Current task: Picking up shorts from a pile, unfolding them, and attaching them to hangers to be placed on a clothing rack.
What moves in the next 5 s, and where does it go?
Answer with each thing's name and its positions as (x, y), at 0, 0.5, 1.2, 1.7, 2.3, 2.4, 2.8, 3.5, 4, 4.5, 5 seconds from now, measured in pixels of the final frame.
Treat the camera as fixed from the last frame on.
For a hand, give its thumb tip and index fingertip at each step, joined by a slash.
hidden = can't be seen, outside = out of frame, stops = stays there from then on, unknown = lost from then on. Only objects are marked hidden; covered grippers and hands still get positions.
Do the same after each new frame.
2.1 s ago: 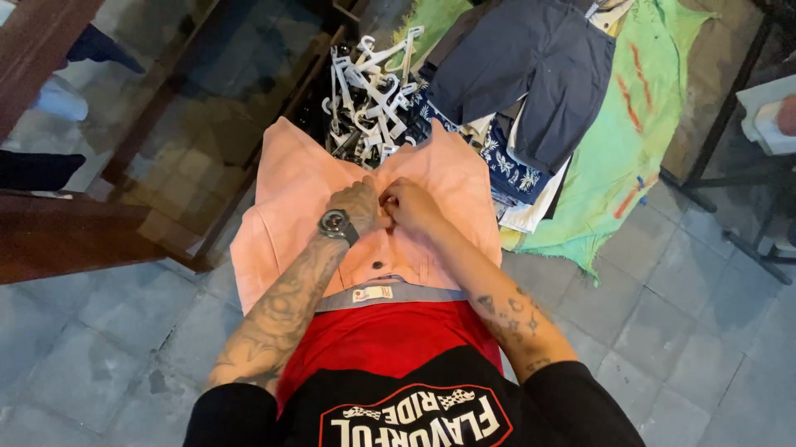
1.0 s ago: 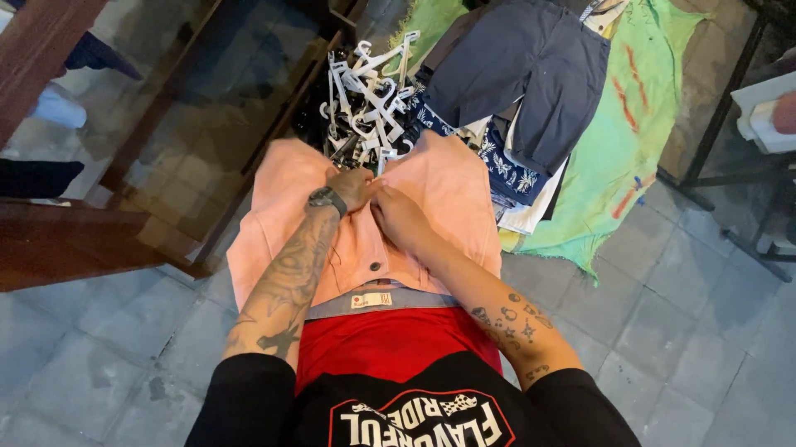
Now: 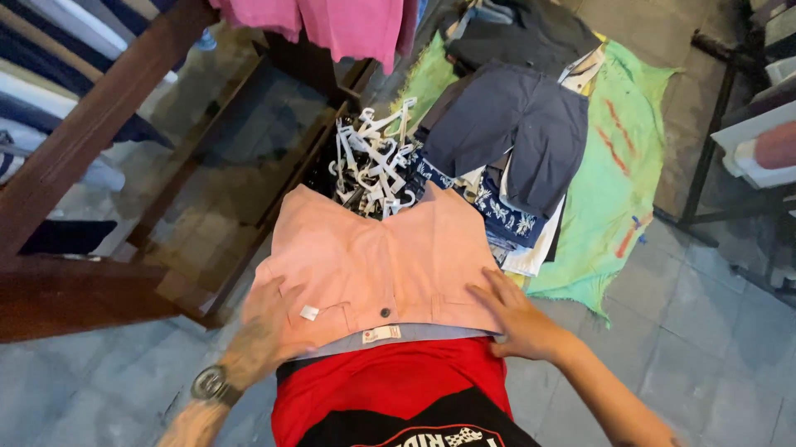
pink shorts: (379, 267) (376, 263) (360, 87) (381, 209) (379, 265) (376, 266) (372, 259) (374, 257) (375, 267) stops
left hand: (308, 344)/(300, 288) (235, 292)/(248, 281) unknown
right hand: (491, 344)/(466, 288) (514, 249)/(501, 242) outside outside (428, 294)/(453, 250) (436, 295)/(466, 268) (397, 272)/(399, 282) (495, 218)/(516, 202) (480, 231)/(463, 233) (423, 276)/(411, 247) (408, 208)/(423, 213)

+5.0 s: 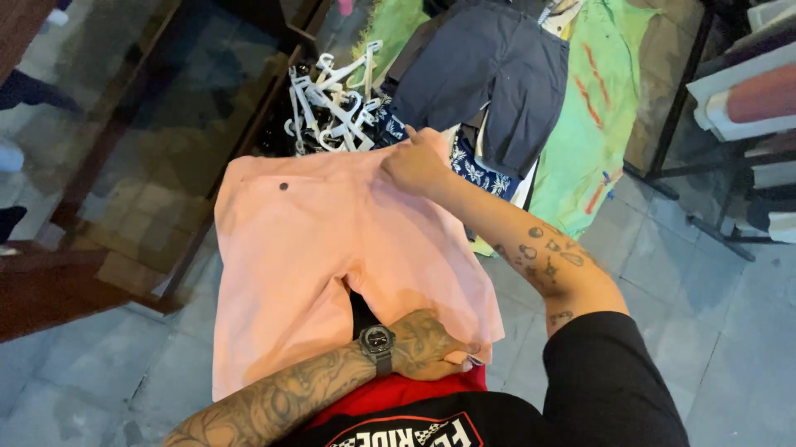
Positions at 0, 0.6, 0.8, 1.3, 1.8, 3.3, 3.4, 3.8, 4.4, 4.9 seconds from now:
pink shorts: (346, 248) (317, 247) (321, 251) (329, 261) (338, 268) (319, 80) (309, 30) (341, 237) (354, 266) (347, 269)
left hand: (463, 367)/(483, 354) (458, 359)/(448, 352) (458, 359)/(468, 357) (299, 342)/(264, 311) (249, 400)/(253, 349) outside outside (170, 378)/(209, 360) (322, 356)/(322, 337) (339, 359)/(340, 350)
right hand: (379, 180)/(397, 183) (297, 161)/(282, 161) (268, 215)/(269, 227) (256, 250)/(246, 214) (349, 346)/(314, 333) unknown

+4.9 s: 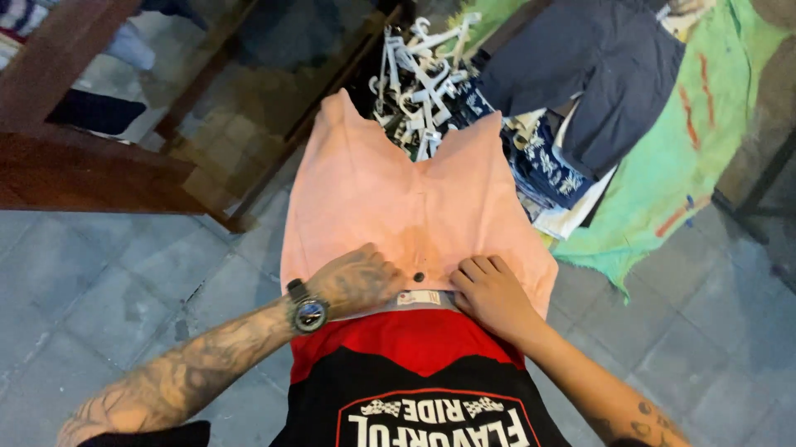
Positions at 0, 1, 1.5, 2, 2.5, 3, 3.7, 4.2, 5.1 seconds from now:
pink shorts: (413, 211) (415, 205) (418, 204) (414, 210) (444, 169) (419, 237) (401, 197) (410, 148) (416, 147)
left hand: (388, 291)/(390, 284) (450, 262)/(428, 262) (444, 286)/(444, 255) (289, 278)/(279, 255) (225, 199)/(240, 145) (301, 357)/(288, 308) (367, 153)/(369, 127) (356, 124)/(361, 108) (357, 125)/(365, 113)
right hand: (460, 292)/(458, 283) (444, 287)/(450, 280) (445, 274)/(454, 272) (553, 304)/(539, 274) (658, 195)/(644, 186) (537, 346)/(560, 343) (401, 98)/(408, 107) (412, 148)/(413, 149) (425, 179)/(425, 182)

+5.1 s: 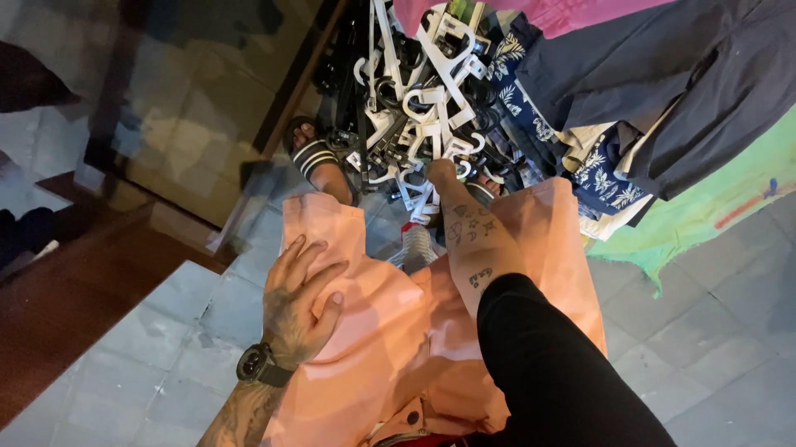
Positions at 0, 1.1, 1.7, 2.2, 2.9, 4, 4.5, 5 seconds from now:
pink shorts: (423, 329) (420, 417) outside outside outside outside outside (420, 342)
white clip hanger: (423, 186) (503, 312) outside outside outside outside outside (607, 378)
left hand: (336, 291)/(344, 264) (363, 380)/(384, 377) outside outside outside outside outside (259, 351)/(262, 348)
right hand: (435, 177)/(434, 178) (457, 281)/(463, 233) outside outside outside outside outside (572, 381)/(581, 362)

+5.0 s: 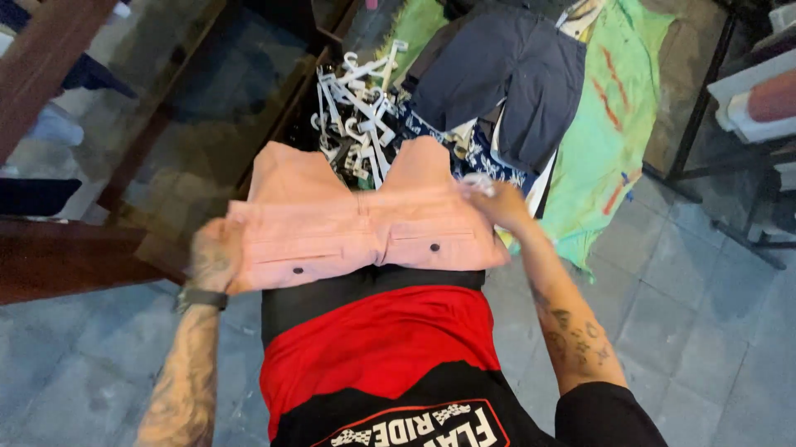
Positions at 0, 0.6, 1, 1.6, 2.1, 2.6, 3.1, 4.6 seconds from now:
pink shorts: (363, 223) (368, 232) (370, 262) (366, 270) (360, 262) (353, 258) (362, 265) (381, 250)
white clip hanger: (488, 192) (545, 244) (581, 255) (407, 231) (370, 209) (346, 220) (347, 225) (364, 207)
left hand: (237, 221)/(238, 232) (201, 273)/(210, 288) (219, 295)/(208, 279) (301, 258)/(283, 259) (272, 250)/(274, 260) (255, 247)/(262, 255) (265, 252)/(262, 238) (430, 194)/(432, 204)
right hand: (465, 197)/(473, 196) (522, 219)/(520, 217) (519, 226)/(552, 218) (324, 249)/(337, 255) (286, 213)/(303, 218) (260, 226)/(278, 229) (288, 242)/(291, 211) (462, 233)/(468, 234)

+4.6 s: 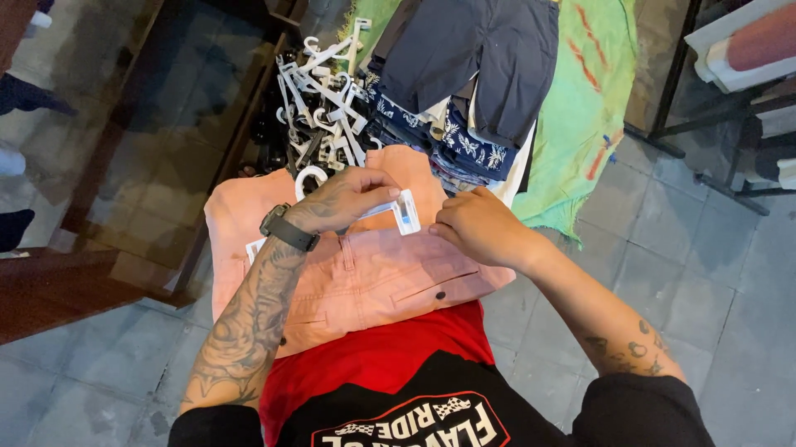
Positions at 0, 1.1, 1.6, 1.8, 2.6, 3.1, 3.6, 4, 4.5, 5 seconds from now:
pink shorts: (354, 255) (353, 256) (342, 263) (339, 261) (337, 269) (344, 264) (214, 18) outside (342, 123) (326, 73)
white clip hanger: (326, 217) (332, 229) (320, 231) (318, 229) (318, 232) (328, 226) outside hidden outside outside
left hand: (394, 196)/(399, 205) (360, 200)/(357, 171) (225, 255)/(240, 266) (231, 258)/(244, 265) (228, 264)/(237, 276) (279, 257)/(262, 255) unknown
right hand: (435, 230)/(442, 230) (414, 199)/(424, 179) (222, 263)/(239, 251) (226, 273)/(236, 261) (240, 274)/(244, 242) (388, 223)/(391, 199) outside unknown

